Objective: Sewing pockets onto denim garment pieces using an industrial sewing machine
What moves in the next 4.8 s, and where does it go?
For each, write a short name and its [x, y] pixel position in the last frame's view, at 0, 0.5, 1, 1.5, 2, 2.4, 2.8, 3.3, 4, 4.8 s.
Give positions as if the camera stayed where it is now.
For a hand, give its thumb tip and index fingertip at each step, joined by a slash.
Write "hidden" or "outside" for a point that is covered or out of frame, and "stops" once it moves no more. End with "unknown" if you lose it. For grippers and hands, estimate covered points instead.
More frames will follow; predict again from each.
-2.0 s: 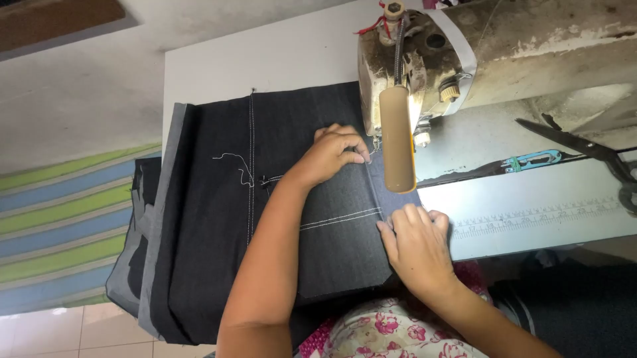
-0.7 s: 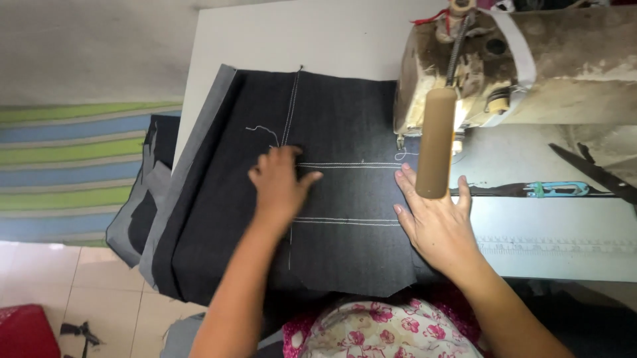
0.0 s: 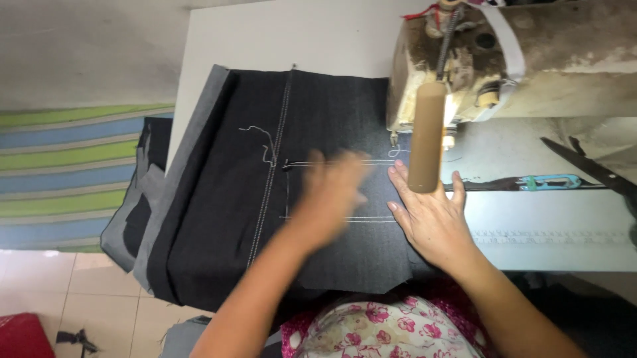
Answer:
dark denim garment panel with pocket: [304, 189] [311, 177] [308, 178] [302, 178] [303, 176] [299, 178] [298, 177] [306, 186] stops
left hand: [348, 188]/[349, 168] [389, 194]/[393, 158] [317, 157]/[313, 131] [292, 147]/[286, 145] [290, 145]/[287, 145] [288, 147]/[286, 148] [288, 149]/[287, 148] [383, 188]/[386, 159] [399, 217]/[391, 169] [391, 226]/[393, 187]
right hand: [394, 205]/[391, 174] [422, 182]/[411, 171] [398, 266]/[393, 239] [362, 268]/[360, 249] [359, 260]/[355, 248] [365, 257]/[358, 248] [362, 261]/[358, 249] [401, 254]/[393, 236] [407, 256]/[403, 236] [395, 238]/[411, 244]

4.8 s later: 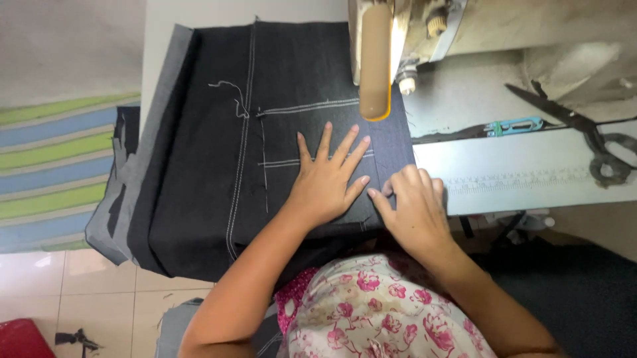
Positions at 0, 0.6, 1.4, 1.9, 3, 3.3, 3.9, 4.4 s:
dark denim garment panel with pocket: [281, 149] [279, 149] [277, 141] [277, 139] [274, 134] [274, 128] [274, 132] [275, 144]
left hand: [368, 179]/[367, 141] [363, 172]/[363, 138] [365, 153]/[365, 114] [367, 150]/[365, 110] [293, 140]/[294, 109] [294, 133]/[293, 102] [352, 152]/[358, 118] [358, 163]/[367, 129]
right hand: [373, 191]/[389, 196] [374, 191]/[376, 177] unknown

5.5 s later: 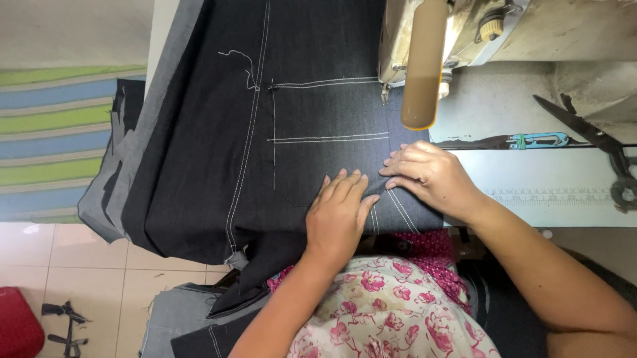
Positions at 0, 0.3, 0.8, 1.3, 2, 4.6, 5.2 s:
dark denim garment panel with pocket: [289, 129] [288, 129] [290, 128] [289, 141] [291, 133] [285, 101] [294, 110]
left hand: [379, 198]/[365, 178] [365, 198]/[365, 183] [363, 198]/[381, 175] [361, 198]/[382, 174] [360, 184]/[381, 163] [357, 121]/[379, 102] [361, 120]/[383, 101]
right hand: [382, 185]/[384, 174] [388, 178]/[382, 174] [422, 271]/[434, 258] [420, 285]/[434, 224] [417, 269]/[411, 220] [633, 197]/outside [406, 266]/[409, 261]

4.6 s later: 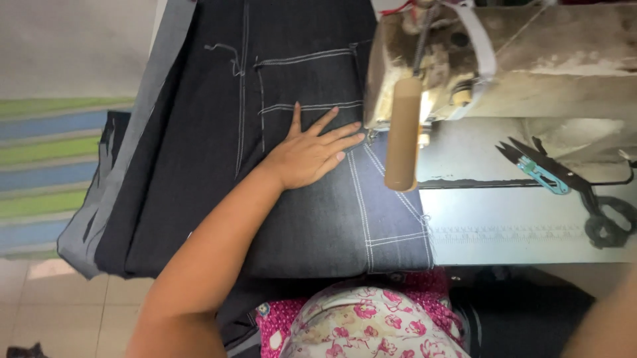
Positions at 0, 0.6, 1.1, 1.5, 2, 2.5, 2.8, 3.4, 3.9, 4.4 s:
dark denim garment panel with pocket: [274, 134] [283, 141] [332, 199] [328, 191] [331, 193] stops
left hand: [344, 154]/[364, 135] [348, 152]/[368, 134] [355, 183]/[364, 154] [352, 161]/[360, 139] [359, 169]/[370, 142] [362, 178]/[376, 150] [373, 210]/[388, 182] [377, 190]/[358, 184] [377, 185]/[359, 183] [363, 182]/[359, 186]
right hand: [607, 223]/[609, 200] [396, 295]/[398, 289] [452, 209]/[458, 174] [394, 175]/[387, 147] [379, 187]/[386, 164] [393, 182]/[390, 173] [385, 162]/[379, 159] [379, 162]/[373, 162] [375, 161]/[376, 165] [369, 163]/[371, 157]

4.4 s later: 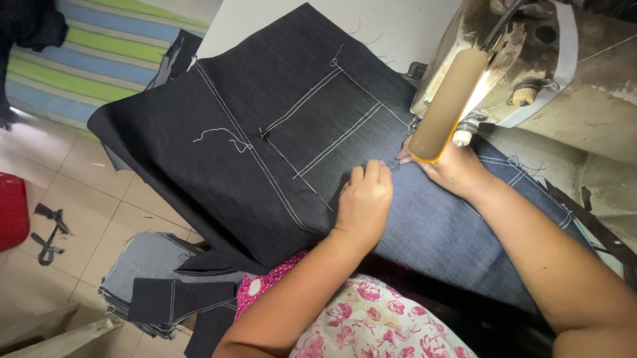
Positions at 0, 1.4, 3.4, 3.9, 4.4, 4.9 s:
dark denim garment panel with pocket: [353, 169] [354, 177] [357, 157] [362, 154] [354, 161] [365, 188]
left hand: [384, 171]/[379, 175] [382, 174]/[402, 160] [381, 145]/[400, 137] [383, 143]/[404, 135] [380, 154]/[408, 134] [391, 171]/[404, 136]
right hand: [398, 158]/[402, 153] [517, 247]/[515, 221] unknown

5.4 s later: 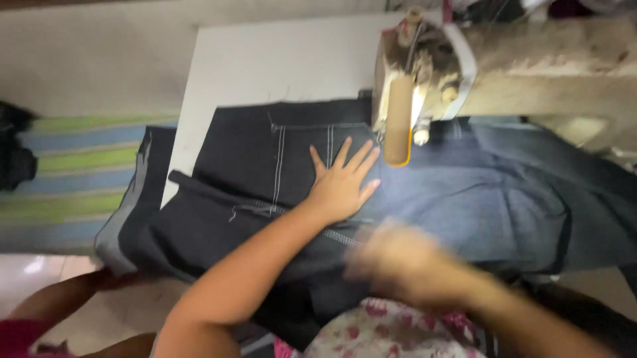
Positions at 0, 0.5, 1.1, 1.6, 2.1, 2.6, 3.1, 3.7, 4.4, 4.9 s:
left hand: [379, 183]/[378, 151] [369, 179]/[368, 149] [271, 155]/[285, 140] [311, 156]/[310, 130] [358, 167]/[357, 138] [369, 174]/[370, 148] [366, 171]/[369, 146] [286, 139]/[291, 131] [376, 180]/[378, 151] [372, 176]/[373, 149]
right hand: [372, 283]/[352, 274] [436, 184]/[440, 153] [361, 228]/[358, 211] [349, 223]/[354, 221] [382, 180]/[394, 164] [381, 186]/[389, 175] [377, 187]/[386, 178] [372, 205]/[383, 201] [374, 193]/[391, 178] [382, 188]/[378, 172]

